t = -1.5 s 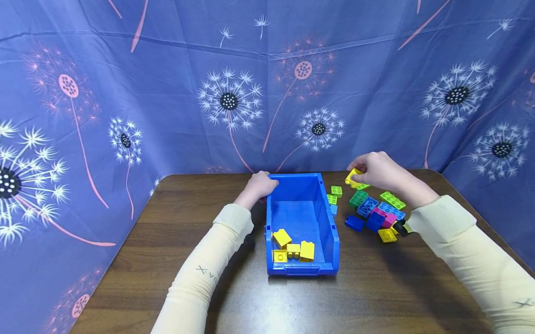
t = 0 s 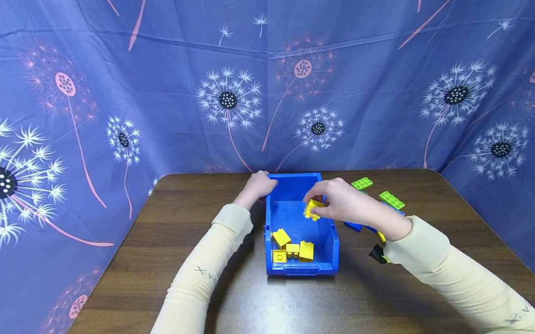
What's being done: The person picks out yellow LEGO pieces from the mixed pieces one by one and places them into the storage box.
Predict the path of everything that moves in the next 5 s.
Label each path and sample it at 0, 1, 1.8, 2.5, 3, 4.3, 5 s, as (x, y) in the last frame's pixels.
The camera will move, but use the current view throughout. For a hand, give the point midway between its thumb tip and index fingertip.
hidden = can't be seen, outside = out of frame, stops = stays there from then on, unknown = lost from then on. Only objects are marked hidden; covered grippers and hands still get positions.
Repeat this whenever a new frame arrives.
yellow LEGO brick: (313, 210) (301, 237) (299, 248) stops
right hand: (314, 210) (298, 241) (296, 252) (296, 252) (298, 243) (334, 212) (361, 206)

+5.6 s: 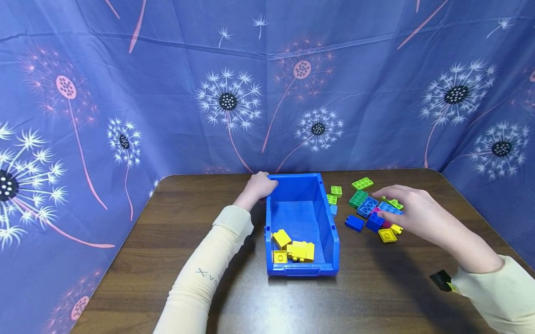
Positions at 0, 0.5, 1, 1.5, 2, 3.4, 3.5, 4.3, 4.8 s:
yellow square LEGO brick: (387, 236) (387, 236) (387, 236) (388, 235) (387, 234) (390, 229) (391, 228) (392, 218) (386, 211)
right hand: (383, 206) (395, 217) (394, 230) (390, 239) (389, 242) (392, 233) (392, 232) (392, 221) (387, 212)

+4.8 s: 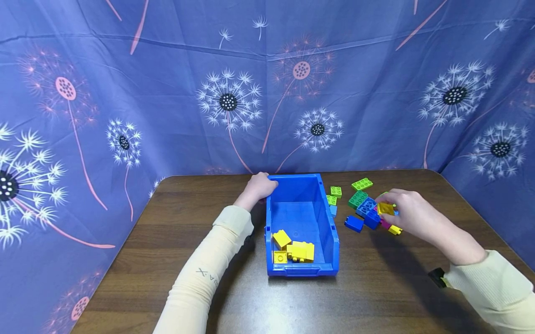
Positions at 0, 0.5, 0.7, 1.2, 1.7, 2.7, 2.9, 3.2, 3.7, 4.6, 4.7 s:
yellow square LEGO brick: (385, 210) (377, 206) (371, 205) (357, 205) (340, 208) (313, 221) (307, 224) (304, 227) (298, 228) (293, 229) (293, 229)
right hand: (387, 212) (378, 207) (372, 207) (357, 207) (340, 210) (311, 227) (307, 230) (303, 233) (296, 236) stops

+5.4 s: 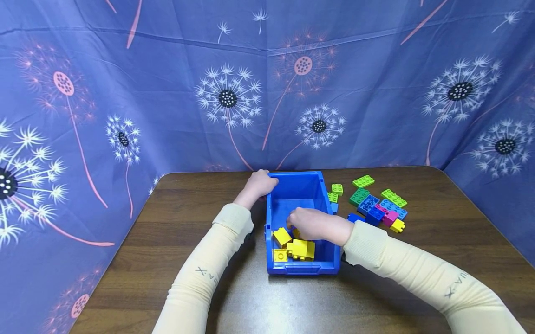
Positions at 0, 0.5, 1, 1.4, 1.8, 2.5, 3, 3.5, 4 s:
right hand: (298, 237) (296, 234) (299, 226) (309, 214) (321, 207) (351, 201) (372, 206) (390, 212) (395, 218)

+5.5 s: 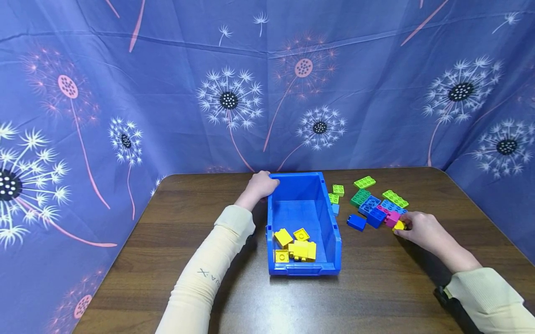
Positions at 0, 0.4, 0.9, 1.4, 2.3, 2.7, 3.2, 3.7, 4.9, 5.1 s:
small yellow LEGO brick: (399, 226) (399, 227) (400, 226) (402, 224) (396, 214) (389, 207) (380, 200) (367, 195) (331, 200) (324, 203)
right hand: (407, 231) (408, 231) (408, 231) (410, 229) (403, 217) (396, 209) (387, 203) (375, 197) (335, 203) (329, 207)

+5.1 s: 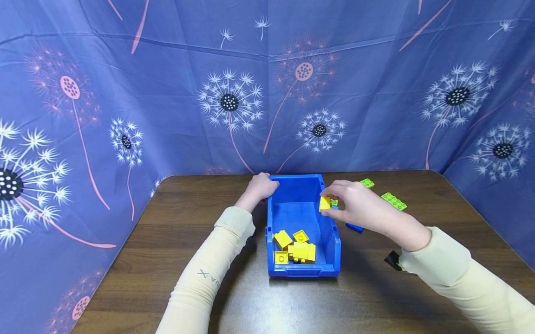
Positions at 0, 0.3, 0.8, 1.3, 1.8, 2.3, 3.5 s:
small yellow LEGO brick: (324, 204) (316, 207) (304, 215) (295, 225) (288, 235) (282, 245) hidden
right hand: (329, 208) (319, 212) (307, 219) (297, 231) (289, 240) (284, 250) unknown

